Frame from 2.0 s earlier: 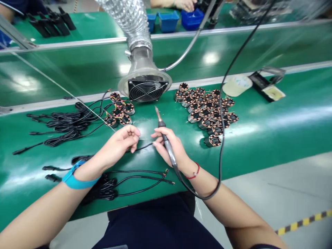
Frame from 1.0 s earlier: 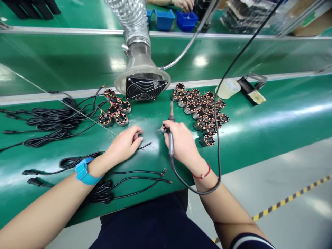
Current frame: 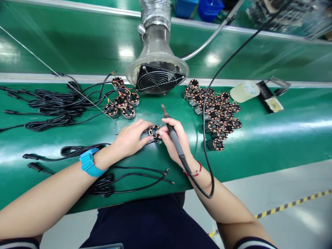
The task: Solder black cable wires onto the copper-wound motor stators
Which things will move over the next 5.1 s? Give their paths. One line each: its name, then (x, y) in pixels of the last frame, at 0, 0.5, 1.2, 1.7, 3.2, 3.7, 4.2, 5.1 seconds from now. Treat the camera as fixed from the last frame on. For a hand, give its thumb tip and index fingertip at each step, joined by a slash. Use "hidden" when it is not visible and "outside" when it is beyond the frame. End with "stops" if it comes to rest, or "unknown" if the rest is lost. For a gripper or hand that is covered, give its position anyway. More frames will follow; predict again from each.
soldering iron: (175, 138) (173, 140) (177, 134) (170, 137) (182, 143) (178, 141) (176, 145) (197, 165)
copper-wound motor stator: (154, 132) (158, 133) (158, 135) (157, 135) (163, 131) stops
bundled black cable: (74, 151) (74, 151) (74, 151) (74, 151) (87, 149) (87, 149) (87, 149) (79, 150)
left hand: (152, 137)/(154, 128) (150, 133)/(152, 132) (150, 132)/(149, 137) (147, 130)/(144, 136) (155, 138)/(153, 140) (157, 139)/(150, 149) (158, 137)/(153, 141) (154, 132)/(151, 135)
right hand: (160, 133)/(162, 121) (161, 134)/(163, 123) (162, 128)/(164, 117) (153, 144)/(161, 123) (166, 139)/(174, 123) (163, 141)/(168, 126) (163, 140)/(166, 127) (178, 155)/(181, 146)

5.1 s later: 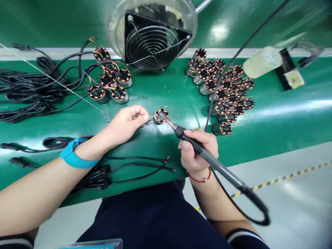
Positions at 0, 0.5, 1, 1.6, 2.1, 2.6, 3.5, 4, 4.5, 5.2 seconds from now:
soldering iron: (205, 154) (200, 153) (200, 151) (176, 125) (168, 123) (169, 124) (181, 120) (164, 124) (208, 158) (212, 162)
bundled black cable: (58, 143) (61, 142) (61, 143) (59, 144) (57, 143) (55, 144) (58, 145) (66, 144) (72, 141) (75, 141)
left hand: (151, 118)/(147, 121) (150, 117)/(147, 121) (150, 116)/(147, 120) (150, 115)/(147, 119) (150, 116)/(148, 119) (149, 118)/(148, 118) (144, 113)/(144, 113) (159, 121)/(156, 126) stops
right hand: (180, 142)/(184, 132) (174, 142)/(177, 133) (178, 141)/(181, 130) (161, 120)/(155, 103) (157, 121)/(154, 105) (156, 120)/(154, 103) (168, 123)/(175, 95) (154, 126)/(154, 104) (186, 144)/(196, 136) (187, 149)/(193, 143)

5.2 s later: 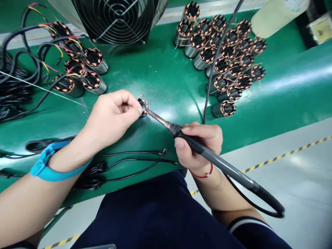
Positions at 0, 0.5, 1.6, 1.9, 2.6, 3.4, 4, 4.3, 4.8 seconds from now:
soldering iron: (206, 152) (207, 151) (162, 108) (161, 112) (169, 113) (171, 107) (162, 107) (163, 106) (204, 131)
bundled black cable: (41, 145) (42, 146) (31, 148) (25, 149) (20, 152) (17, 154) (25, 149) (27, 149) (32, 146)
left hand: (141, 110)/(140, 113) (141, 109)/(140, 113) (142, 109)/(141, 112) (140, 108)/(138, 112) (138, 112)/(139, 114) (137, 109)/(141, 114) (134, 106)/(132, 108) (134, 107)/(134, 110) (133, 106)/(132, 111)
right hand: (176, 138)/(182, 131) (178, 138)/(187, 129) (152, 107)/(145, 86) (147, 114)/(141, 93) (146, 113)/(150, 82) (150, 108)/(155, 78) (147, 102)/(143, 79) (144, 99)/(142, 76) (176, 122)/(172, 109)

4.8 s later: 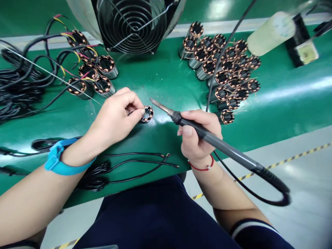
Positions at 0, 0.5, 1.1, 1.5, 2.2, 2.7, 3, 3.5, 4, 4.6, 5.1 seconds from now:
soldering iron: (210, 137) (211, 140) (190, 124) (168, 110) (168, 113) (168, 113) (167, 111) (162, 116) (164, 112) (164, 114) (160, 121)
copper-wound motor stator: (147, 114) (147, 114) (147, 114) (146, 115) (145, 116) (145, 116) (145, 116) (144, 115) (144, 113) (145, 117) (140, 122)
bundled black cable: (47, 144) (49, 143) (45, 145) (41, 144) (38, 145) (47, 146) (50, 145) (46, 145) (44, 147) (36, 151) (37, 148)
left hand: (141, 111)/(140, 115) (143, 110)/(140, 114) (142, 109)/(141, 113) (141, 109)/(141, 112) (143, 108)/(140, 111) (142, 108)/(141, 111) (146, 109)/(145, 112) (141, 111)/(138, 112) (146, 111)/(143, 112) (147, 115)/(145, 119) (140, 116)/(148, 117)
right hand: (184, 128)/(181, 116) (181, 128)/(177, 119) (167, 117)/(166, 93) (154, 112)/(148, 87) (154, 109)/(153, 87) (155, 110)/(152, 88) (155, 111)/(151, 89) (151, 120)/(147, 96) (154, 116)/(150, 91) (153, 112)/(149, 92) (148, 119)/(138, 99)

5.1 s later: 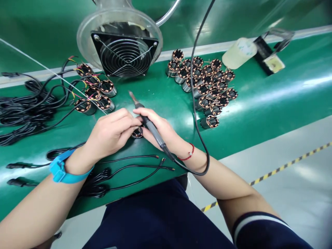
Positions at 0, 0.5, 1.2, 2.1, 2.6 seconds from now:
soldering iron: (152, 129) (161, 124) (157, 123) (173, 122) (162, 128)
copper-wound motor stator: (137, 131) (142, 126) (140, 130) (95, 113) (95, 113)
bundled black cable: (58, 154) (58, 155) (52, 157) (63, 153) outside
left hand: (135, 126)/(142, 126) (133, 119)/(132, 122) (137, 123)/(136, 129) (65, 155)/(65, 144) (28, 138)/(29, 127)
right hand: (142, 128)/(132, 112) (147, 120)/(145, 103) (144, 123)/(142, 105) (155, 118)/(154, 101) (147, 123)/(141, 111)

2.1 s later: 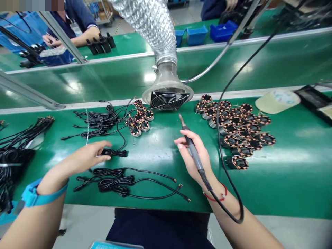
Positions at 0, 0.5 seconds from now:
soldering iron: (193, 152) (183, 154)
bundled black cable: (111, 152) (78, 137)
left hand: (111, 154)/(112, 147) (107, 138)/(107, 132)
right hand: (179, 145)/(180, 132) (172, 147)/(169, 137)

